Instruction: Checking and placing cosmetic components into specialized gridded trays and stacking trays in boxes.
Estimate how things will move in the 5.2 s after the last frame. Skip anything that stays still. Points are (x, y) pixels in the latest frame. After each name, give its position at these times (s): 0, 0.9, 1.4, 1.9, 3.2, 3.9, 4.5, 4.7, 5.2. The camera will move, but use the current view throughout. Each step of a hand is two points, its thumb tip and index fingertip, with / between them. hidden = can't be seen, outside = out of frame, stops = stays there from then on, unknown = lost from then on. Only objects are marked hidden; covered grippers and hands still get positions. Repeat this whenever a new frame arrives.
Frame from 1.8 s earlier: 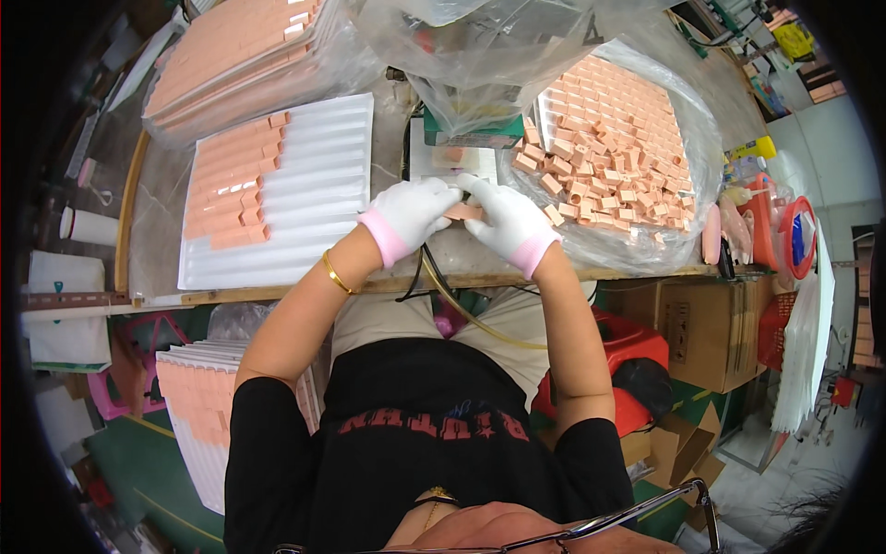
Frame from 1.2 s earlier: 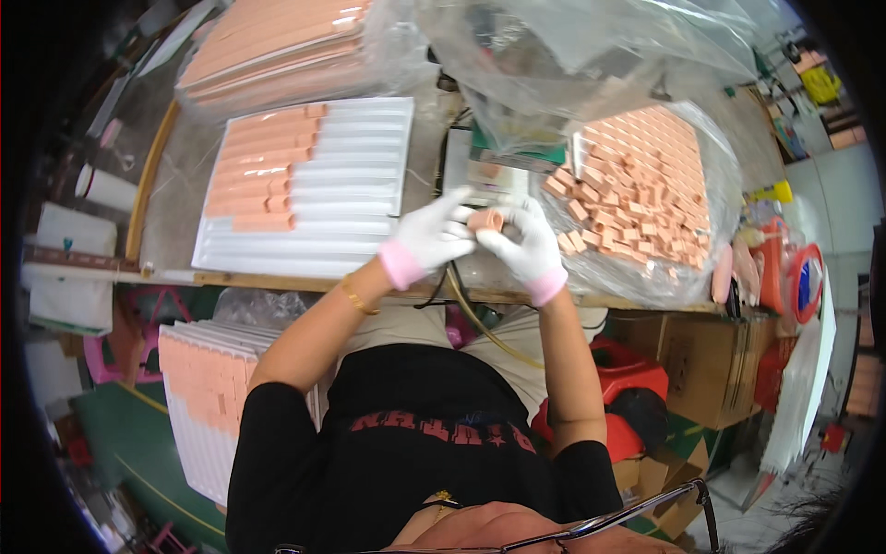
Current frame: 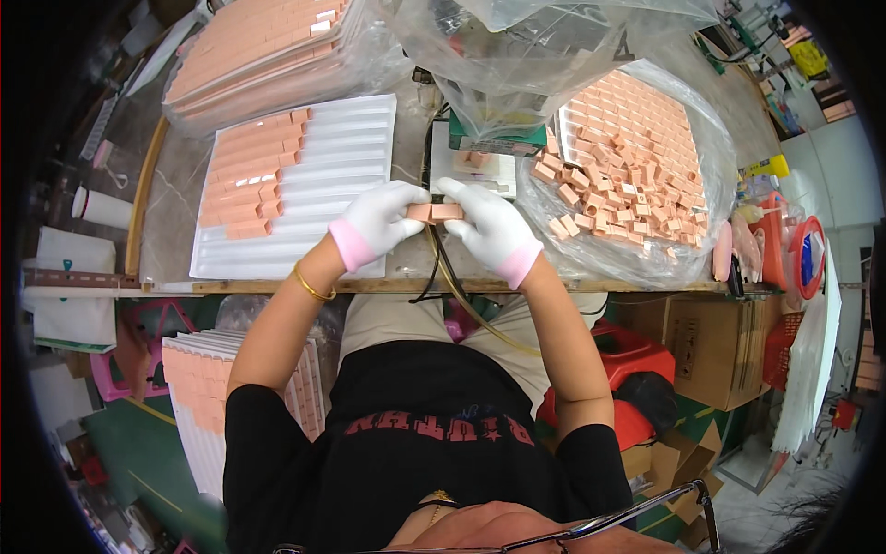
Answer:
pink square outer shell: hidden hidden hidden (346, 176) (498, 211) hidden hidden hidden hidden
pink square outer shell: hidden hidden hidden hidden hidden hidden (423, 194) (460, 198) (469, 216)
pink plastic insert: hidden hidden hidden hidden hidden hidden (553, 171) (503, 198) (491, 219)
left hand: (418, 219)/(424, 195) (240, 239)/(220, 232) (243, 227)/(230, 229) (343, 183)/(338, 165) (480, 206)/(486, 196) (264, 223)/(243, 226) (415, 192)/(416, 181) (448, 188)/(450, 184) (467, 203)/(461, 201)
right hand: (455, 223)/(446, 185) (486, 175)/(499, 160) (529, 143)/(534, 132) (556, 182)/(554, 176) (502, 229)/(500, 191) (494, 164)/(508, 153) (553, 183)/(557, 179) (511, 200)/(514, 184) (495, 224)/(485, 198)

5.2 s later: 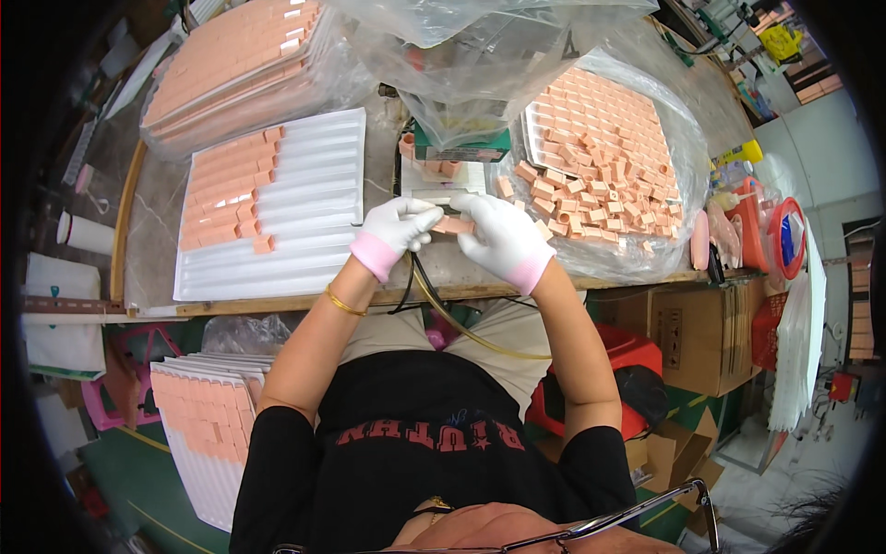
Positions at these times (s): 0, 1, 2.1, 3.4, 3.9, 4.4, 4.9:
bunch of pink cosmetic tubes: hidden hidden (408, 144) (433, 209) (429, 215) (434, 225) (439, 231)
left hand: (439, 212)/(433, 210) (432, 204)/(452, 207) (406, 167)/(388, 133) (444, 222)/(448, 201) (438, 228)/(448, 199) (442, 245)/(443, 205) (453, 256)/(455, 220)
right hand: (466, 231)/(455, 206) (456, 237)/(459, 196) (465, 182)/(488, 168) (442, 238)/(457, 189) (440, 244)/(457, 189) (442, 256)/(459, 190) (455, 251)/(471, 193)

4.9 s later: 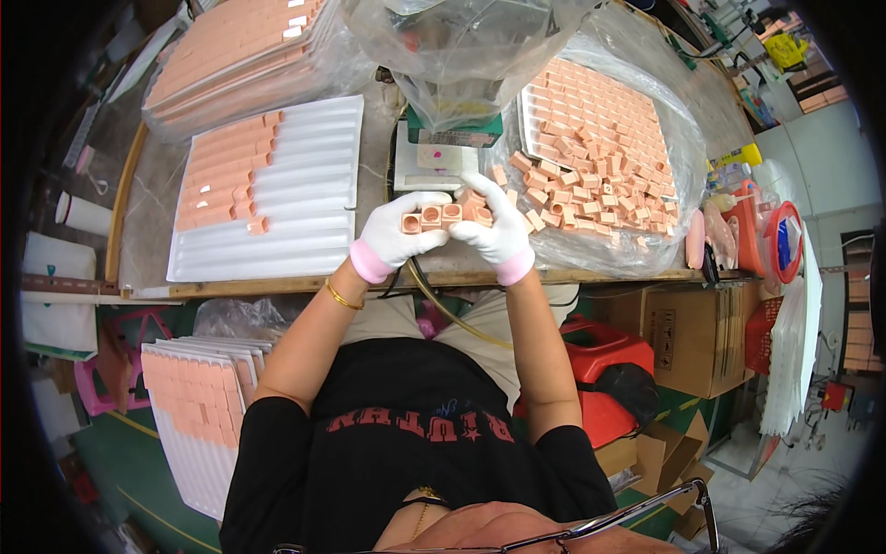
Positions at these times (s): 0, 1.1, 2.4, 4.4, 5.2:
bunch of pink cosmetic tubes: (475, 209) (484, 220) (492, 218) hidden (438, 203)
left hand: (444, 241)/(447, 205) (441, 235)/(439, 204) (447, 244)/(446, 215) (151, 387)/(150, 399) (319, 283)/(328, 250)
right hand: (445, 236)/(464, 179) (462, 224)/(479, 190) (493, 209)/(498, 187) (488, 207)/(484, 187) (427, 214)/(415, 194)

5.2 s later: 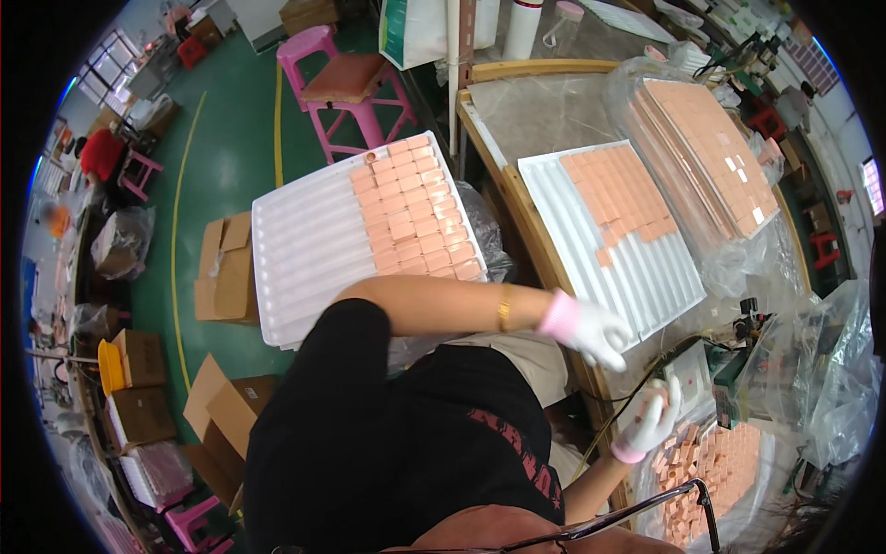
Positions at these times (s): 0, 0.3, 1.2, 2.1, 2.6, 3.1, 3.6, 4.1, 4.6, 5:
bunch of pink cosmetic tubes: (659, 395) (592, 337) (328, 147) (362, 141) (361, 134) (331, 168) (341, 167) (341, 167) hidden hidden
left hand: (616, 357)/(624, 343) (671, 402)/(661, 409) (340, 159)/(335, 146) (368, 156)/(373, 143) (371, 145)/(365, 131) (327, 172)/(329, 157) (309, 159)/(321, 154) (301, 154)/(307, 150) (547, 209)/(558, 193) (584, 242)/(596, 235)
right hand: (660, 399)/(669, 383) (651, 398)/(652, 382) (632, 367)/(628, 341) (627, 370)/(620, 351) (624, 374)/(616, 356) (625, 375)/(618, 358) (626, 379)/(619, 360) (628, 385)/(622, 365) (628, 405)/(630, 389) (677, 458)/(688, 458)

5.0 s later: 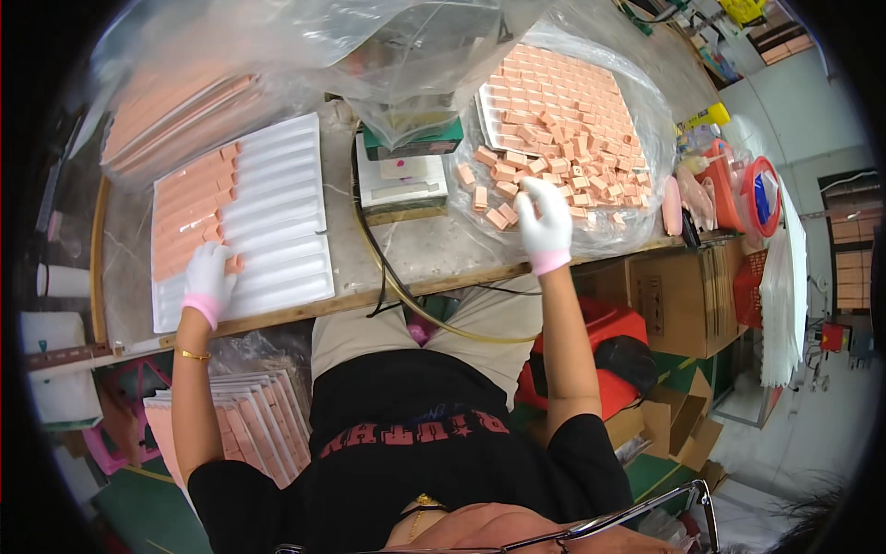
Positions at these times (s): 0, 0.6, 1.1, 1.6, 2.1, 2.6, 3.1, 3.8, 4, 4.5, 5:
pink square outer shell: hidden (391, 209) (433, 200) hidden hidden hidden hidden hidden hidden hidden hidden
pink plastic insert: hidden (416, 197) (435, 196) hidden hidden hidden hidden hidden hidden hidden hidden
pink square outer shell: hidden hidden hidden hidden (393, 185) (434, 205) hidden hidden hidden hidden hidden
pink plastic insert: hidden hidden hidden hidden (484, 159) (444, 200) hidden hidden hidden hidden hidden
pink square outer shell: hidden hidden hidden hidden hidden hidden hidden (246, 178) (250, 180) (400, 218) (444, 166)
left hand: (233, 268)/(229, 252) (392, 223)/(391, 199) (380, 227)/(378, 187) (215, 214)/(216, 199) (388, 201)/(386, 179) (421, 216)/(423, 193) (218, 190)/(223, 175) (234, 186)/(239, 173) (243, 186)/(247, 173) (390, 229)/(383, 211) (246, 164)/(246, 145)
right hand: (512, 197)/(519, 182) (435, 197)/(429, 173) (422, 210)/(432, 189) (432, 166)/(443, 151) (480, 167)/(479, 149) (430, 219)/(435, 193) (409, 168)/(427, 141) (483, 202)/(489, 194) (481, 194)/(484, 172) (413, 225)/(409, 192) (445, 169)/(458, 161)

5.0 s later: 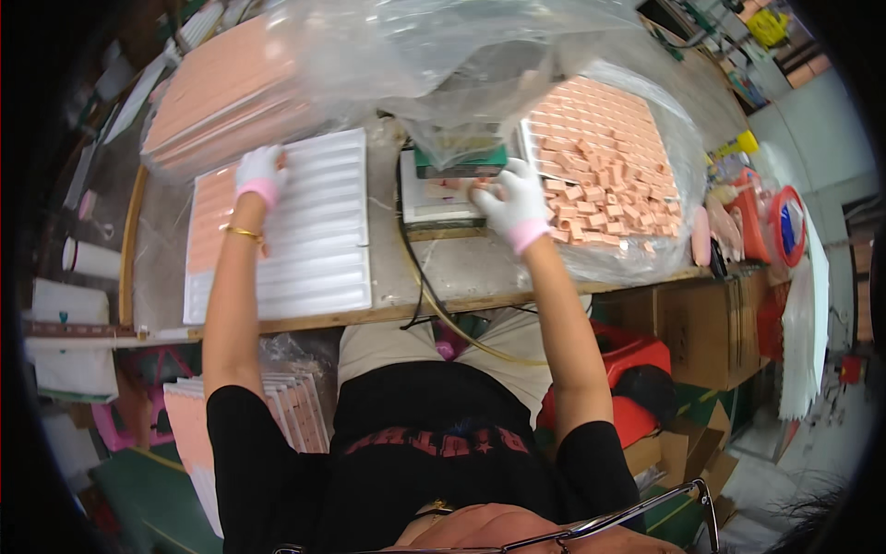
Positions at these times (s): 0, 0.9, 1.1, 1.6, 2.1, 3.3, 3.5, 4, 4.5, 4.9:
pink square outer shell: hidden (450, 210) (456, 214) (466, 234) (454, 219) hidden hidden hidden hidden hidden
pink plastic insert: hidden (504, 190) (473, 198) (483, 216) (465, 212) hidden hidden hidden hidden hidden
pink square outer shell: hidden hidden hidden hidden hidden (292, 141) (372, 189) (453, 233) (484, 187) hidden
pink plastic insert: hidden hidden hidden hidden hidden hidden (534, 186) (473, 226) (485, 182) hidden
left hand: (287, 170)/(287, 152) (442, 212)/(446, 199) (448, 212)/(459, 203) (450, 222)/(476, 218) (437, 213)/(461, 202) (297, 148)/(293, 137) (373, 196)/(369, 179) (453, 248)/(453, 217) (407, 192)/(393, 164) (414, 188)/(406, 161)
right hand: (482, 190)/(495, 182) (505, 193)/(503, 164) (472, 208)/(481, 180) (486, 227)/(484, 194) (462, 231)/(461, 201) (500, 197)/(505, 184) (516, 192)/(521, 176) (463, 241)/(461, 209) (478, 200)/(487, 181) (449, 192)/(456, 169)

